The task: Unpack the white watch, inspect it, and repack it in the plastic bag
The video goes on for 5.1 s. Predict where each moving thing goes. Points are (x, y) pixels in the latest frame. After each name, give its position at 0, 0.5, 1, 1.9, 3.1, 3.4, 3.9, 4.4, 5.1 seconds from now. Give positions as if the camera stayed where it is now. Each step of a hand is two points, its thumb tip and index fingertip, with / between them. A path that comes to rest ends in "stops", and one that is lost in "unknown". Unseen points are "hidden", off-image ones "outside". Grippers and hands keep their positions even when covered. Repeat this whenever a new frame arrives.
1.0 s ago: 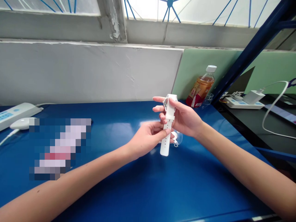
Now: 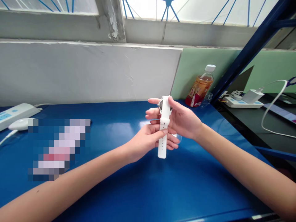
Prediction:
white wristwatch: (165, 114) (175, 103) (164, 115) (168, 120) (160, 109) (170, 127) (175, 126) (175, 126) (173, 130)
clear plastic bag with white card and tag: (173, 136) (173, 136) (173, 136) (173, 136) (173, 136) (173, 136) (163, 134) (164, 131) (164, 132)
left hand: (174, 128)/(177, 135) (166, 126)/(175, 117) (175, 127)/(176, 133) (176, 129)/(179, 139) (164, 119)/(165, 126) (163, 132)/(162, 128) (165, 143)/(163, 122) (164, 138)/(162, 124) (165, 139)/(163, 126)
right hand: (166, 97)/(150, 102) (180, 84)/(176, 92) (163, 100)/(154, 100) (168, 95)/(152, 98) (170, 102)/(162, 103) (181, 125)/(171, 118) (185, 123)/(179, 122) (183, 121)/(179, 123) (179, 131)/(174, 125)

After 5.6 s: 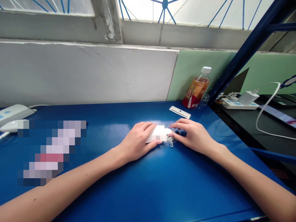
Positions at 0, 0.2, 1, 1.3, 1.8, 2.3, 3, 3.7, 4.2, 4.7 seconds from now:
right hand: (172, 134)/(170, 130) (172, 133)/(172, 132) (174, 134)/(168, 129) (172, 140)/(165, 131) (171, 141)/(164, 131) (171, 139)/(164, 131) (175, 127)/(171, 123) (170, 137)/(170, 136) (173, 132)/(171, 133) (172, 135)/(172, 137)

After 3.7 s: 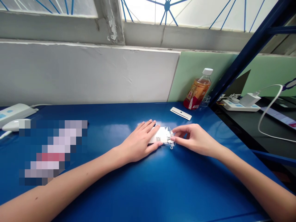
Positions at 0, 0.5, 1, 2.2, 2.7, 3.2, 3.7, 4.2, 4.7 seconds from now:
white wristwatch: hidden hidden hidden hidden hidden hidden (166, 135) (173, 133) (166, 138)
clear plastic bag with white card and tag: (161, 135) (162, 136) (162, 136) (160, 137) (160, 138) (161, 137) (163, 136) (169, 138) (166, 144)
left hand: (162, 144)/(161, 126) (162, 146)/(163, 130) (161, 145)/(164, 130) (162, 146)/(162, 131) (162, 146)/(163, 131) (163, 146)/(163, 130) (160, 146)/(168, 133) (161, 146)/(157, 117) (164, 161)/(166, 129)
right hand: (171, 138)/(171, 137) (174, 134)/(172, 134) (173, 136)/(173, 138) (171, 142)/(165, 136) (170, 147)/(162, 135) (172, 138)/(165, 133) (174, 135)/(167, 131) (179, 125)/(177, 130) (173, 130)/(169, 126)

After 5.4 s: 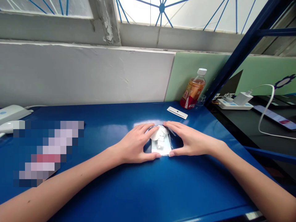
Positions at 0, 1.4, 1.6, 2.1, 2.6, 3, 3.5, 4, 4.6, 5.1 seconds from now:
clear plastic bag with white card and tag: (161, 141) (160, 141) (160, 140) (159, 135) (160, 135) (159, 135) (160, 135) (159, 130) (161, 136) (160, 136)
left hand: (159, 157)/(160, 128) (158, 151)/(160, 127) (158, 152)/(159, 126) (150, 138)/(156, 126) (157, 145)/(158, 127) (158, 146)/(154, 126) (157, 145)/(154, 127) (149, 133)/(156, 125) (158, 144)/(158, 130) (157, 144)/(156, 131)
right hand: (171, 157)/(163, 124) (169, 156)/(162, 125) (169, 156)/(162, 124) (170, 135)/(166, 127) (169, 144)/(164, 125) (169, 144)/(164, 124) (169, 143)/(166, 121) (172, 131)/(167, 129) (169, 134)/(164, 127) (170, 132)/(161, 124)

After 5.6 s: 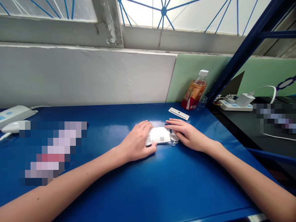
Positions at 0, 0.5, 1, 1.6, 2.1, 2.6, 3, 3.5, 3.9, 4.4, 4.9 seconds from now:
white wristwatch: hidden hidden hidden (170, 134) (179, 127) (196, 128) (182, 127) (158, 119) (160, 120) (164, 119) (163, 120)
clear plastic bag with white card and tag: (160, 136) (160, 136) (159, 136) (159, 135) (158, 134) (160, 136) (159, 136) (153, 132) stops
left hand: (154, 143)/(155, 131) (158, 144)/(157, 128) (156, 144)/(156, 130) (156, 144)/(156, 130) (156, 142)/(155, 130) (157, 145)/(156, 130) (158, 139)/(158, 126) (165, 130)/(172, 139) (165, 132)/(172, 145) (168, 135)/(177, 149) (169, 135)/(177, 146)
right hand: (176, 132)/(164, 128) (171, 140)/(167, 132) (171, 140)/(167, 135) (173, 144)/(168, 132) (179, 129)/(176, 126) (193, 106)/(192, 122) (182, 115)/(178, 121) (162, 105)/(147, 108) (163, 109)/(148, 111) (163, 111)/(150, 111) (166, 108)/(149, 110)

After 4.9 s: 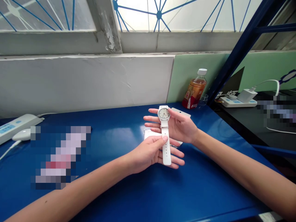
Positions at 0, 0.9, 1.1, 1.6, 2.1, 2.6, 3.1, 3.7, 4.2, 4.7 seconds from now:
white wristwatch: (164, 121) (165, 118) (165, 118) (166, 118) (168, 117) (165, 117) (166, 118) (167, 117) (167, 117) (174, 117)
left hand: (171, 135)/(180, 146) (168, 133)/(180, 144) (167, 132)/(179, 143) (168, 132)/(177, 141) (170, 132)/(177, 138) (173, 137)/(179, 141) (170, 136)/(180, 141) (169, 136)/(177, 140) (169, 135)/(177, 141) (152, 118)/(170, 124)
right hand: (166, 108)/(150, 111) (170, 103)/(152, 113) (174, 100)/(154, 113) (173, 109)/(154, 112) (168, 107)/(158, 108) (163, 115)/(154, 112) (171, 105)/(154, 114) (173, 102)/(154, 112) (174, 103)/(155, 107) (176, 99)/(172, 105)

